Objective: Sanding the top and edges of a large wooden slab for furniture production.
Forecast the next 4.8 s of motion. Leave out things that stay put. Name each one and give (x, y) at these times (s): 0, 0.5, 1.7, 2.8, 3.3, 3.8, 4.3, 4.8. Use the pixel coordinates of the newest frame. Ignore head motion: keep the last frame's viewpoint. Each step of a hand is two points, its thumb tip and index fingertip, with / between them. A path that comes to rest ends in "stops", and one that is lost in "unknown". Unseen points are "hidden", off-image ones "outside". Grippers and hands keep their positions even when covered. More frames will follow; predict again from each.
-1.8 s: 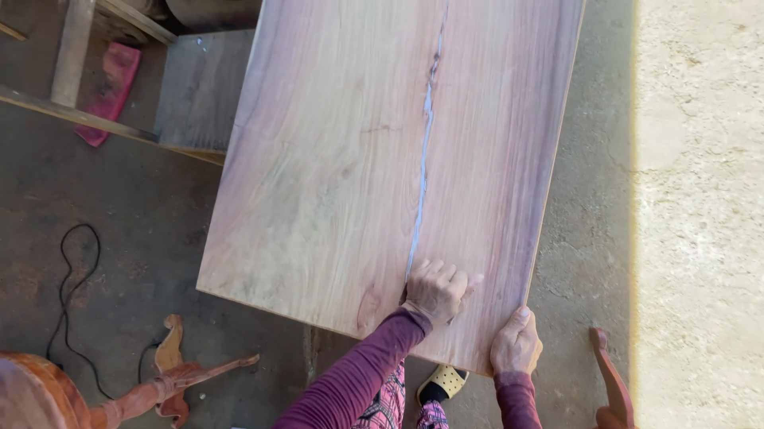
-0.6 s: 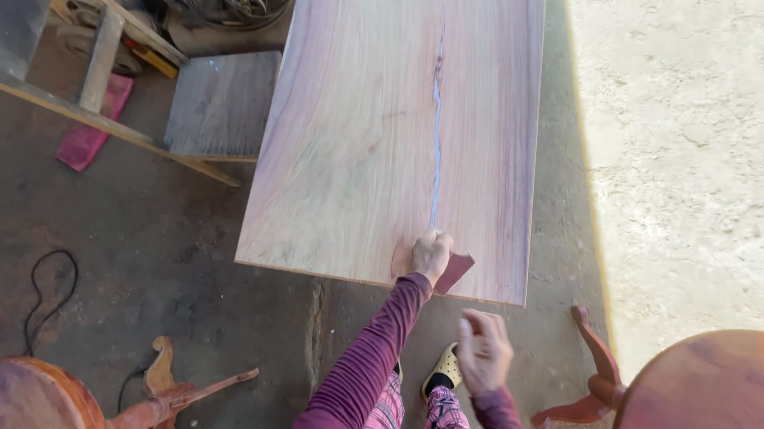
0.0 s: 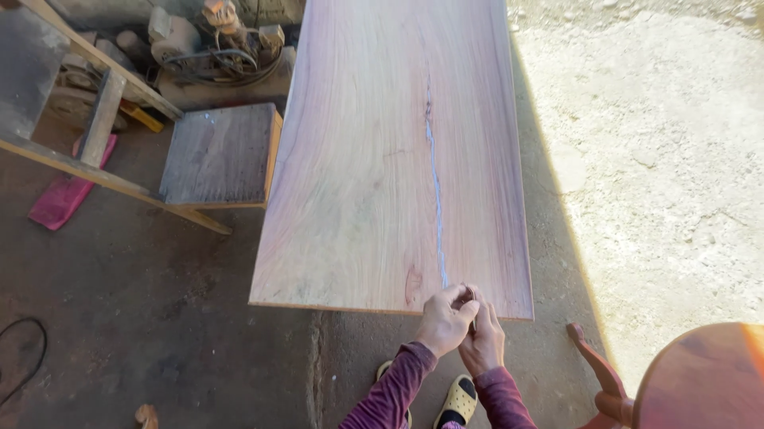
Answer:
dark red sandpaper piece: (467, 297) (465, 321) (471, 183) (470, 288) (490, 208) (497, 198) (498, 281) (500, 281)
left hand: (470, 301)/(471, 294) (377, 250)/(372, 235) (364, 184)/(350, 158) (361, 172)/(350, 151) (358, 174)/(348, 154) stops
right hand: (462, 318)/(474, 288) (468, 326)/(478, 298) (475, 188)/(478, 159) (473, 294)/(485, 262) (500, 218)/(501, 182) (499, 204)/(507, 175) (503, 288)/(508, 255) (506, 286)/(510, 253)

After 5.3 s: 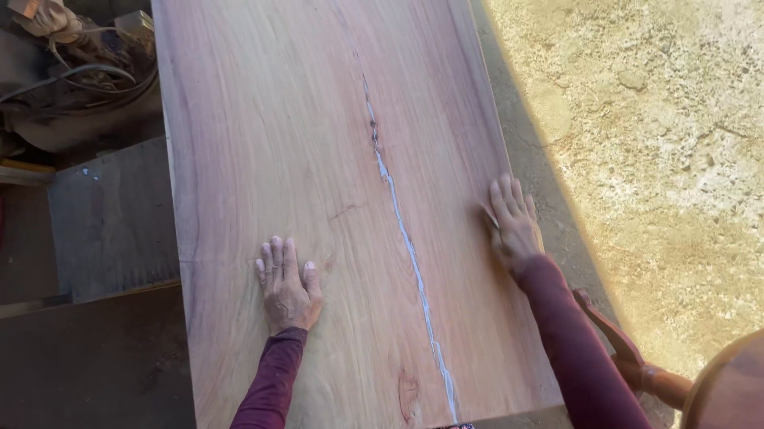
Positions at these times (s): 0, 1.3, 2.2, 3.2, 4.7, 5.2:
dark red sandpaper piece: (489, 216) (408, 214) (426, 369) (438, 284) (564, 325) (551, 299)
left hand: (308, 265)/(287, 239) (310, 268)/(286, 243) (400, 320)/(379, 279) (402, 256)/(384, 234) (397, 249)/(372, 227) (396, 245)/(371, 223)
right hand: (495, 220)/(495, 182) (407, 209)/(411, 175) (430, 352)/(440, 324) (439, 276)/(442, 246) (542, 322)/(549, 313) (530, 299)/(532, 294)

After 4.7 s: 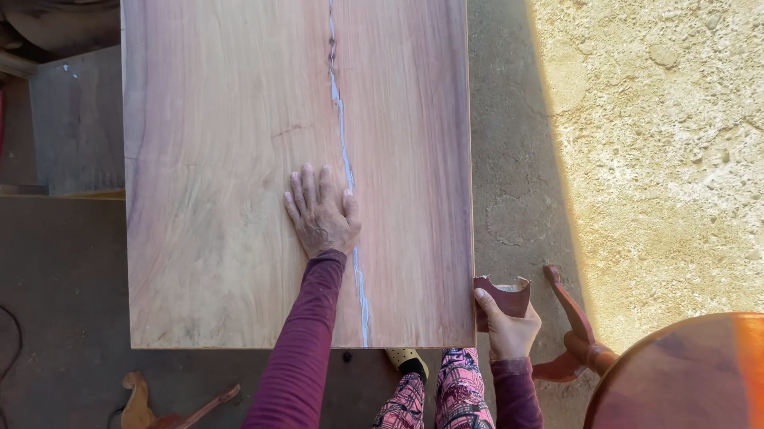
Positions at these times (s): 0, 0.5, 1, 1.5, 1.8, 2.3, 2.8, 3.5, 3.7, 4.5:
dark red sandpaper piece: (504, 299) (500, 272) (503, 264) (502, 241) (511, 316) (507, 279) (503, 200) (502, 238) (505, 322) (504, 256)
right hand: (481, 292)/(493, 285) (478, 268)/(484, 264) (481, 260)/(486, 258) (481, 242)/(490, 235) (487, 310)/(495, 303) (484, 274)/(491, 271) (481, 203)/(492, 198) (481, 233)/(490, 230) (481, 313)/(491, 307) (481, 252)/(488, 246)

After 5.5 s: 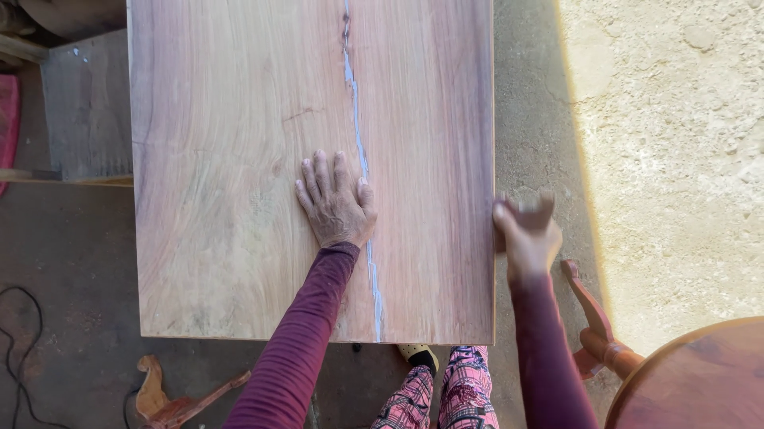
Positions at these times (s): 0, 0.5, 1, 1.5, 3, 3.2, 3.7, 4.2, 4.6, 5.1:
dark red sandpaper piece: (525, 216) (521, 140) (521, 226) (524, 305) (522, 232) (520, 250) (523, 209) (522, 259) (523, 186) (510, 77)
left hand: (361, 183)/(335, 154) (361, 184)/(337, 155) (360, 186)/(336, 157) (360, 188)/(336, 159) (360, 190)/(335, 161) (359, 191)/(334, 162) (362, 190)/(337, 162) (363, 195)/(338, 164) (376, 185)/(348, 151) (420, 103)/(386, 72)
right hand: (500, 211)/(511, 206) (498, 138)/(514, 131) (498, 222)/(506, 214) (500, 302)/(506, 295) (498, 231)/(504, 226) (495, 245)/(501, 242) (500, 206)/(510, 202) (499, 255)/(508, 251) (500, 180)/(505, 179) (489, 75)/(499, 72)

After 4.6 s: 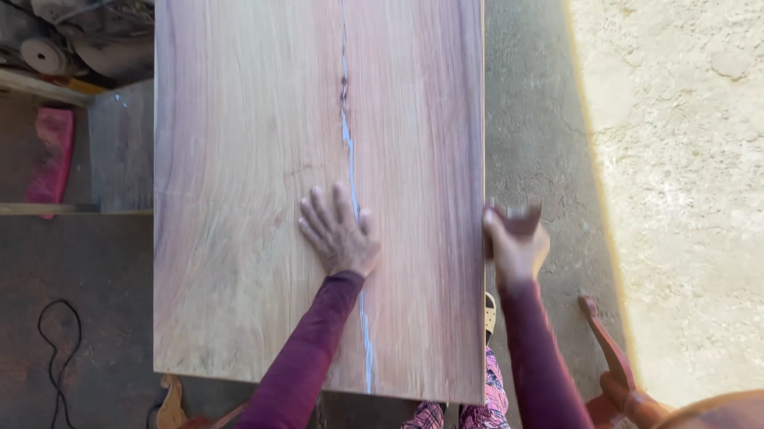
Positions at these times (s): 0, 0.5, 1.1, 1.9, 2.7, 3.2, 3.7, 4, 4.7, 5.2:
dark red sandpaper piece: (514, 220) (506, 103) (500, 117) (501, 115) (506, 155) (502, 94) (501, 128) (501, 159) (501, 183) (496, 112)
left hand: (366, 216)/(336, 183) (410, 133)/(377, 102) (411, 131)/(377, 100) (408, 128)/(375, 98) (408, 129)/(374, 97) (407, 131)/(374, 100) (405, 136)/(372, 103) (403, 134)/(370, 103) (401, 139)/(368, 107) (399, 139)/(367, 108)
right hand: (491, 215)/(497, 212) (483, 101)/(495, 97) (478, 114)/(490, 112) (479, 112)/(490, 109) (482, 152)/(494, 149) (478, 94)/(490, 91) (477, 126)/(488, 120) (476, 157)/(484, 154) (476, 182)/(488, 178) (471, 113)/(482, 110)

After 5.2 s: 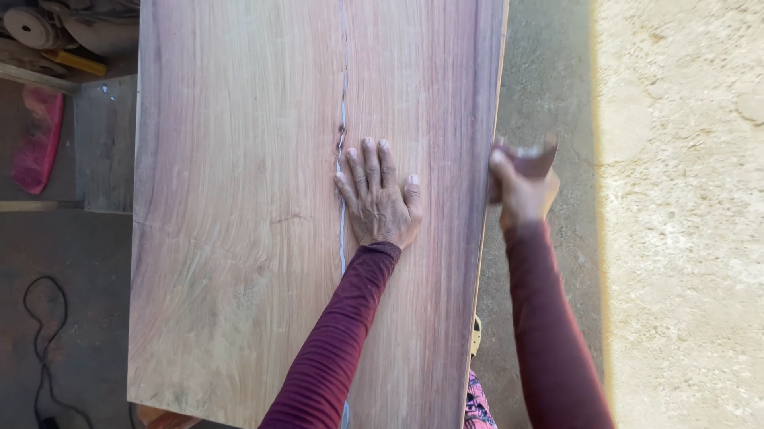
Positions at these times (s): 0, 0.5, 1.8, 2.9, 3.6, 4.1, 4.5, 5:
dark red sandpaper piece: (525, 161) (516, 234) (516, 187) (512, 217) (509, 233) (521, 118) (521, 124) (517, 157)
left hand: (412, 180)/(381, 143) (470, 273)/(461, 228) (396, 335)/(370, 302) (397, 328)/(371, 296) (396, 330)/(370, 296) (402, 302)/(375, 267) (409, 156)/(378, 116) (410, 147)/(378, 107)
right hand: (497, 160)/(509, 155) (491, 230)/(503, 224) (490, 181)/(498, 180) (485, 212)/(495, 208) (488, 223)/(495, 216) (494, 113)/(504, 108) (493, 119)/(510, 117) (488, 153)/(494, 151)

